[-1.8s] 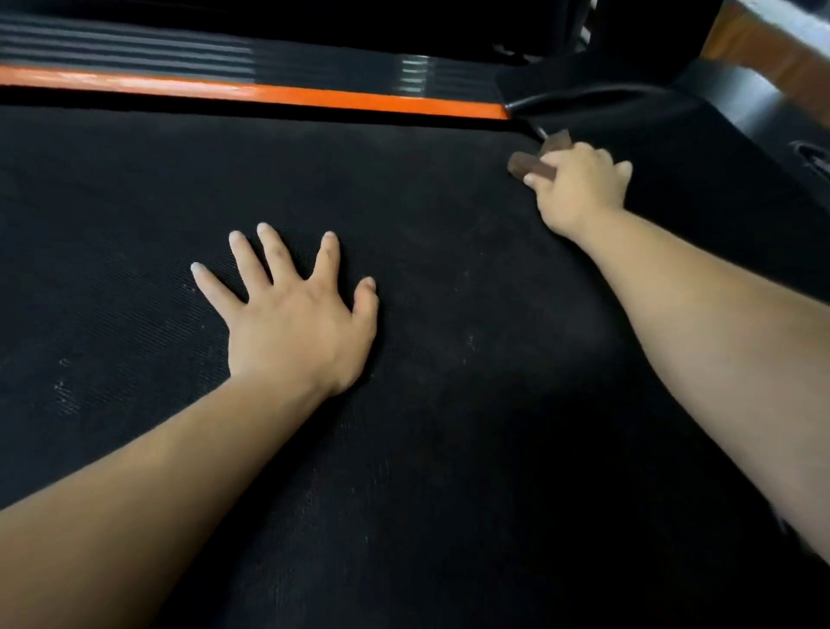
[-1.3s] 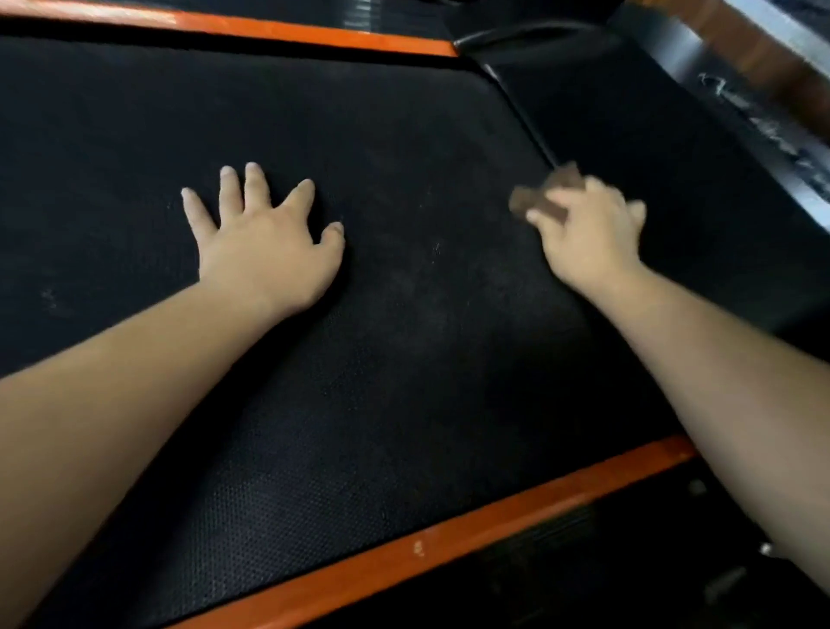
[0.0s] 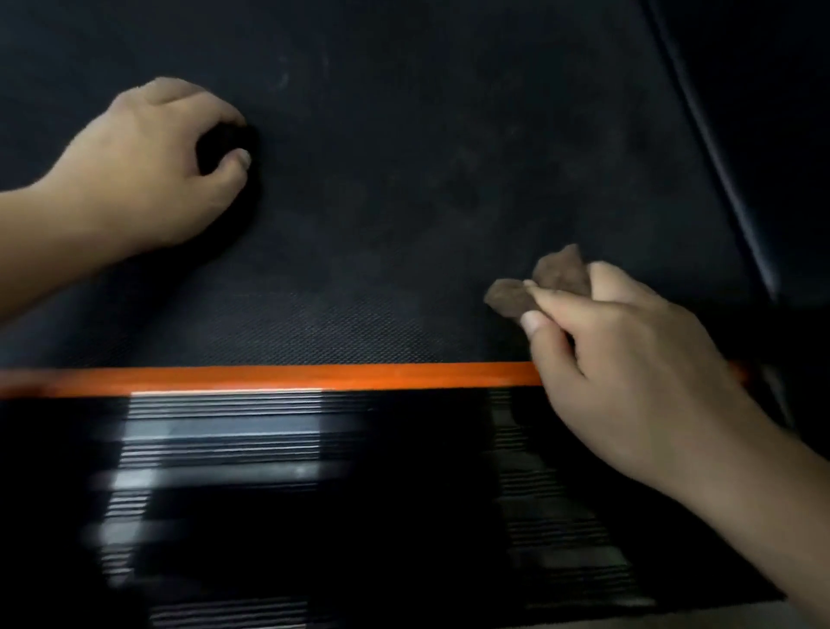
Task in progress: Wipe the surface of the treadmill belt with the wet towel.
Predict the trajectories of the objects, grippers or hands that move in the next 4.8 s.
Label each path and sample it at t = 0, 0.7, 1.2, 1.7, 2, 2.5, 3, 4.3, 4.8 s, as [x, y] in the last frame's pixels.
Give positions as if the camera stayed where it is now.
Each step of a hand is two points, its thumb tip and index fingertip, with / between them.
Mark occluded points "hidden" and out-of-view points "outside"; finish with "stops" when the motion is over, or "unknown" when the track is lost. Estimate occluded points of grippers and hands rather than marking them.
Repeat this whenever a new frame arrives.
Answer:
small brown towel: [539, 287] [100, 292] outside outside outside outside outside outside hidden
left hand: [250, 153]/[241, 124] outside outside outside outside outside outside outside unknown
right hand: [539, 304]/[527, 308] [78, 317]/[145, 340] outside outside outside outside outside unknown

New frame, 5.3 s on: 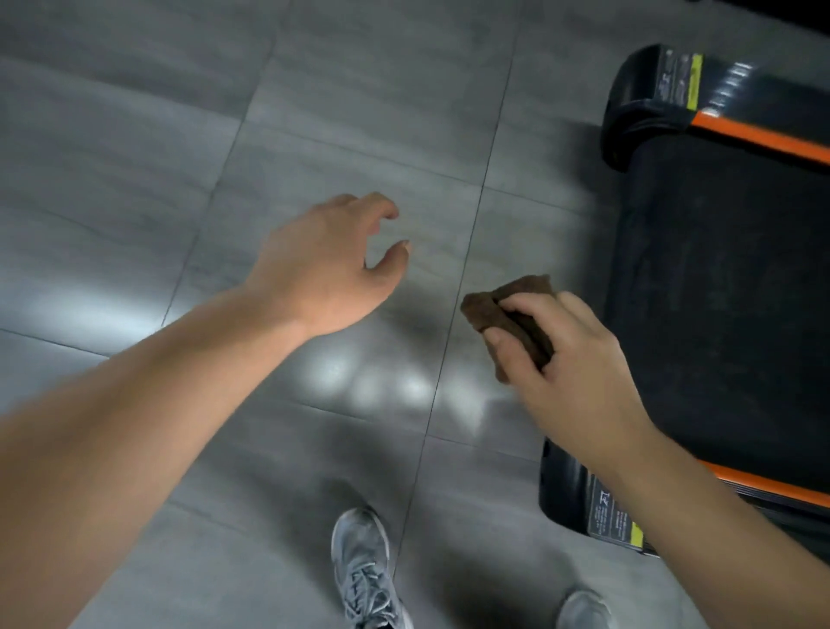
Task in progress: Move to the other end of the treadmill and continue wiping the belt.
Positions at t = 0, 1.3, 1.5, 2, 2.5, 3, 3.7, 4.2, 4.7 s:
small brown towel: [510, 316] outside outside outside outside outside outside outside outside
left hand: [409, 242]/[396, 218] outside outside outside outside outside outside outside outside
right hand: [498, 333]/[499, 307] outside outside outside outside outside outside outside outside

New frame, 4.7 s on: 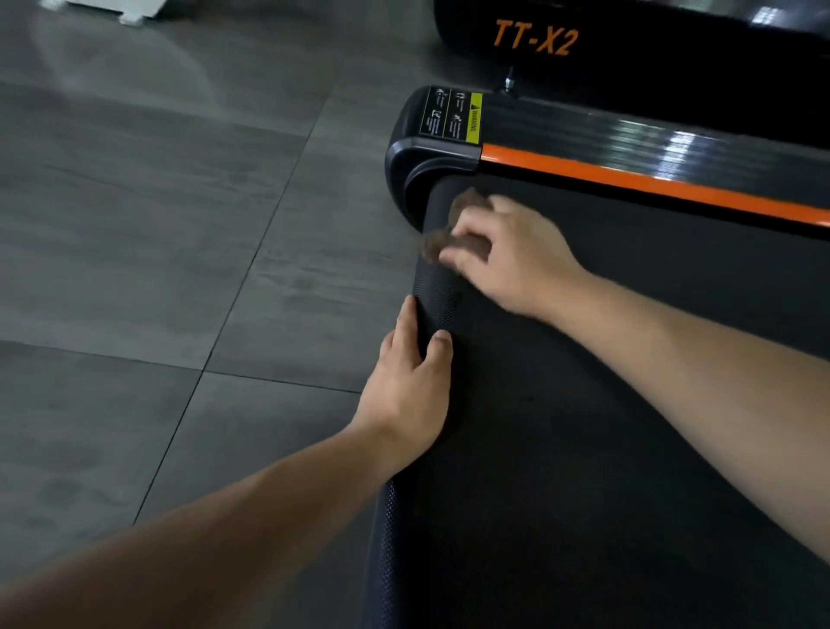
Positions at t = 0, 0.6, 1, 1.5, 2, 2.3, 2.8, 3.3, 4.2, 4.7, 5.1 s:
small brown towel: [458, 231] [433, 195] [441, 213] [466, 288] [505, 256] [465, 328] [455, 274] [454, 310] outside outside [540, 561]
left hand: [439, 323]/[409, 284] [441, 337]/[415, 297] [441, 336]/[414, 297] [424, 366]/[403, 323] [422, 387]/[402, 340] [414, 401]/[400, 352] [413, 449]/[389, 391] [397, 485]/[386, 423] [389, 502]/[400, 453] [410, 461]/[403, 417] [453, 379]/[440, 323]
right hand: [442, 255]/[456, 241] [414, 216]/[430, 208] [422, 234]/[438, 226] [448, 323]/[462, 308] [492, 266]/[506, 265] [446, 356]/[460, 338] [434, 279]/[451, 274] [434, 320]/[452, 313] outside outside [527, 618]/[530, 579]

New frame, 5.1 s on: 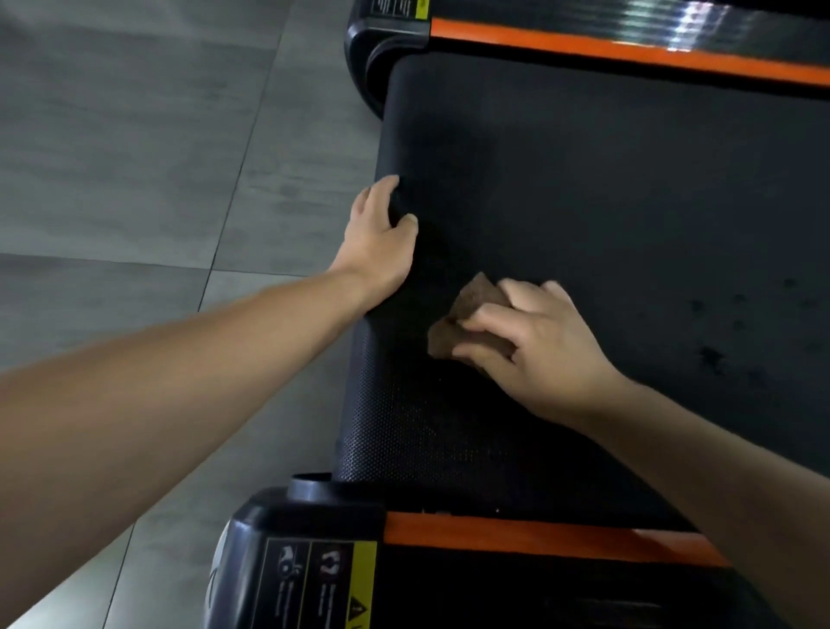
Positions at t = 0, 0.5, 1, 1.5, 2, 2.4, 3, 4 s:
small brown towel: [468, 322] [492, 133] [507, 41] [516, 67] [526, 86] [553, 111] [549, 178] [539, 329]
left hand: [407, 216]/[397, 177] [425, 148]/[410, 110] [429, 146]/[415, 106] [428, 146]/[414, 106] [428, 146]/[413, 106] [428, 146]/[413, 109] [458, 291]/[441, 232] [440, 303]/[434, 254]
right hand: [456, 351]/[465, 340] [479, 146]/[487, 141] [491, 52]/[501, 49] [507, 73]/[516, 77] [513, 99]/[526, 101] [540, 120]/[549, 125] [537, 188]/[551, 188] [536, 343]/[541, 334]

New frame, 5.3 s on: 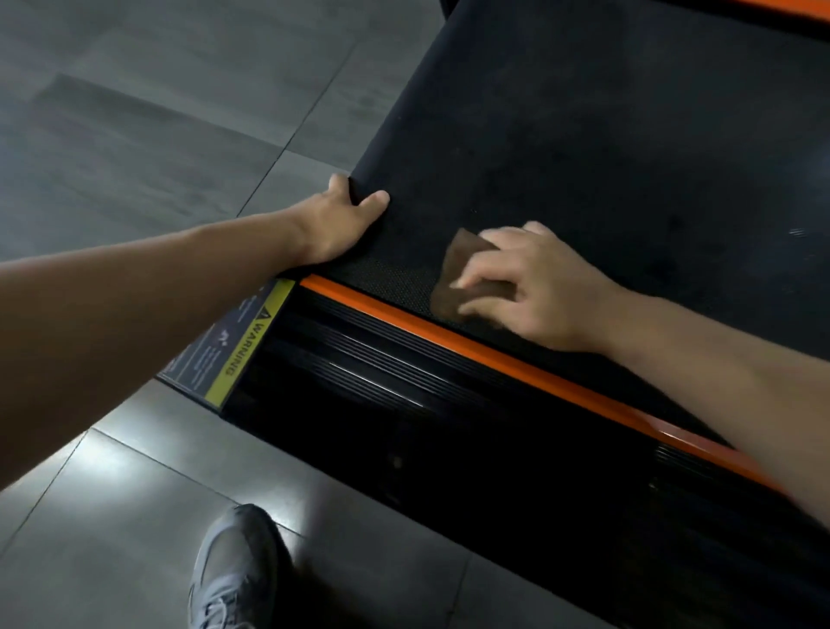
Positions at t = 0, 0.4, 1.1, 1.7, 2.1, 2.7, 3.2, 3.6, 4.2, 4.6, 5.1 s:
small brown towel: [464, 279] [484, 278] [571, 274] [622, 161] [637, 118] [604, 122] [661, 47] [667, 12] [618, 7] [716, 16] [702, 56]
left hand: [387, 187]/[355, 192] [389, 193]/[361, 167] [469, 209]/[461, 155] [504, 164]/[498, 124] [501, 161]/[498, 124] [535, 119]/[524, 83] [565, 111]/[555, 73] [569, 110]/[559, 69] [573, 106]/[562, 66] [572, 107]/[558, 68] [570, 107]/[557, 70]
right hand: [458, 302]/[462, 296] [474, 302]/[478, 302] [559, 290]/[566, 285] [613, 158]/[627, 154] [623, 116]/[635, 119] [583, 144]/[594, 147] [644, 50]/[655, 53] [650, 13]/[659, 20] [612, 7]/[618, 17] [702, 18]/[707, 34] [681, 73]/[694, 81]

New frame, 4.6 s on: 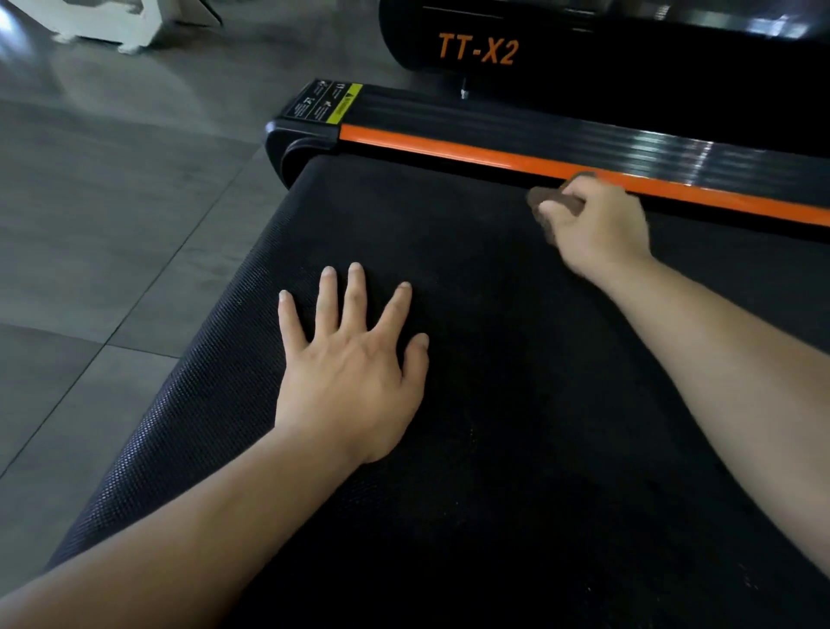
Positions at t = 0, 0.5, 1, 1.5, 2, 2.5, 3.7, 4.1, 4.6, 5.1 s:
small brown towel: [558, 202] [556, 247] [600, 227] [570, 291] [578, 421] [576, 465] outside outside outside [705, 545]
left hand: [422, 332]/[402, 275] [421, 328]/[401, 275] [420, 329]/[401, 278] [418, 331]/[401, 291] [459, 475]/[431, 381] [459, 472]/[430, 382] [431, 538]/[424, 443] [440, 537]/[423, 449] [551, 526]/[522, 440] [547, 455]/[530, 407]
right hand: [545, 205]/[553, 216] [539, 265]/[555, 269] [581, 228]/[593, 229] [555, 299]/[570, 300] [561, 442]/[581, 444] [566, 485]/[581, 478] outside outside outside [695, 587]/[699, 550]

